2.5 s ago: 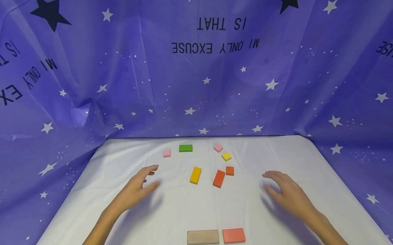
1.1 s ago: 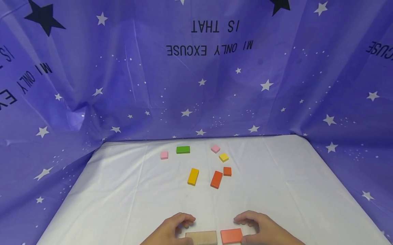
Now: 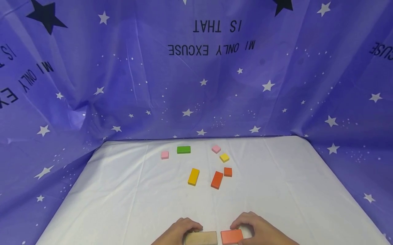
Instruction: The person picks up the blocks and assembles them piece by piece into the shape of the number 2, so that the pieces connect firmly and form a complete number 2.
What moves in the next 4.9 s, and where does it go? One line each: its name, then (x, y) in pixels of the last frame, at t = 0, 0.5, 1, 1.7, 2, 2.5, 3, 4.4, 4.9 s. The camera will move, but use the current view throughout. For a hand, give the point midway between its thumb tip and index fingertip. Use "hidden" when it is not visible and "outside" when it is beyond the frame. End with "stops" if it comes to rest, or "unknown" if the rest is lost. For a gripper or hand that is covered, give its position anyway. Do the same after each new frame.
long natural wood block: (201, 238) (202, 239) (201, 234) (198, 206) stops
coral rectangular block: (232, 236) (232, 237) (232, 236) (232, 236) (233, 233) (230, 215) (220, 205) stops
left hand: (200, 242) (202, 244) (198, 238) (196, 210) (195, 208) (195, 208) (195, 208) (193, 191) (190, 175)
right hand: (234, 240) (234, 241) (234, 241) (235, 240) (235, 237) (231, 218) (221, 208) (208, 210) (209, 210)

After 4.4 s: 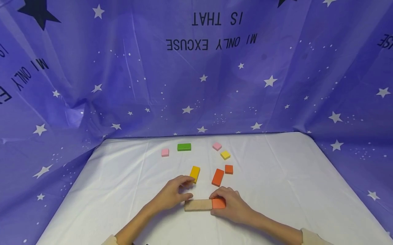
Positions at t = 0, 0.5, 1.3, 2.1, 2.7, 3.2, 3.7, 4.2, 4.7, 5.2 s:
yellow rectangular block: (195, 174) (195, 174) (194, 176) (196, 188) stops
left hand: (193, 190) (190, 173) (192, 176) (195, 190) (195, 192) (196, 190) (194, 187) (196, 200) (195, 202) (193, 204)

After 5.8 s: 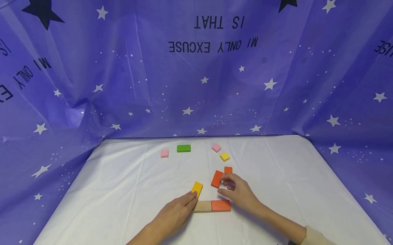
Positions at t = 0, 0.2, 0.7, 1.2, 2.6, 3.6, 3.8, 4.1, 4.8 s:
red-orange rectangular block: (217, 179) (217, 179) (217, 179) (217, 179) (212, 178) (205, 177) stops
right hand: (218, 186) (219, 182) (220, 181) (219, 181) (213, 179) (205, 178) stops

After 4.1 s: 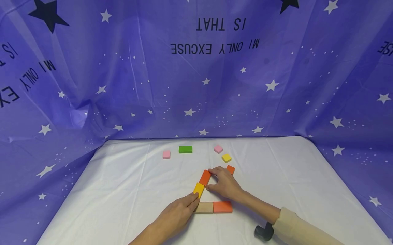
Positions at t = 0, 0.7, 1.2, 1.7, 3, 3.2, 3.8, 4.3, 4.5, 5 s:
small orange square block: (231, 169) (231, 169) (231, 169) (231, 169) (229, 169) (227, 168) (214, 163) (209, 164) stops
right hand: (207, 180) (206, 179) (208, 178) (224, 171) (230, 171) (228, 170) (215, 163) (210, 165) stops

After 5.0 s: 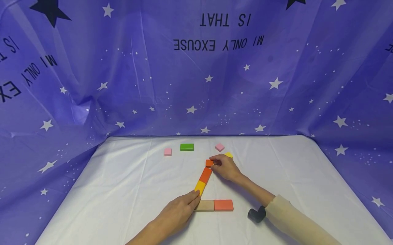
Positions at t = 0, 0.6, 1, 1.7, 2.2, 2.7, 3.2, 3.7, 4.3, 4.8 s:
small yellow square block: (229, 154) (229, 154) (229, 154) (229, 154) (229, 154) (228, 156) (224, 156) (216, 154) (211, 154) (209, 155)
right hand: (210, 164) (210, 165) (210, 164) (223, 154) (227, 156) (228, 157) (225, 157) (216, 155) (211, 155) (209, 156)

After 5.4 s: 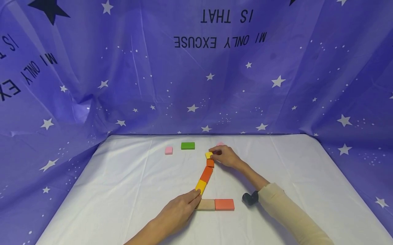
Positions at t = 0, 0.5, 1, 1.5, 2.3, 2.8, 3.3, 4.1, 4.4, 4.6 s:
small pink square block: (220, 144) (220, 144) (220, 144) (220, 144) (220, 144) (220, 146) (220, 145) (214, 146) (211, 147) (209, 146)
right hand: (209, 155) (209, 156) (209, 156) (209, 156) (220, 144) (222, 146) (221, 147) (214, 146) (211, 146) (209, 146)

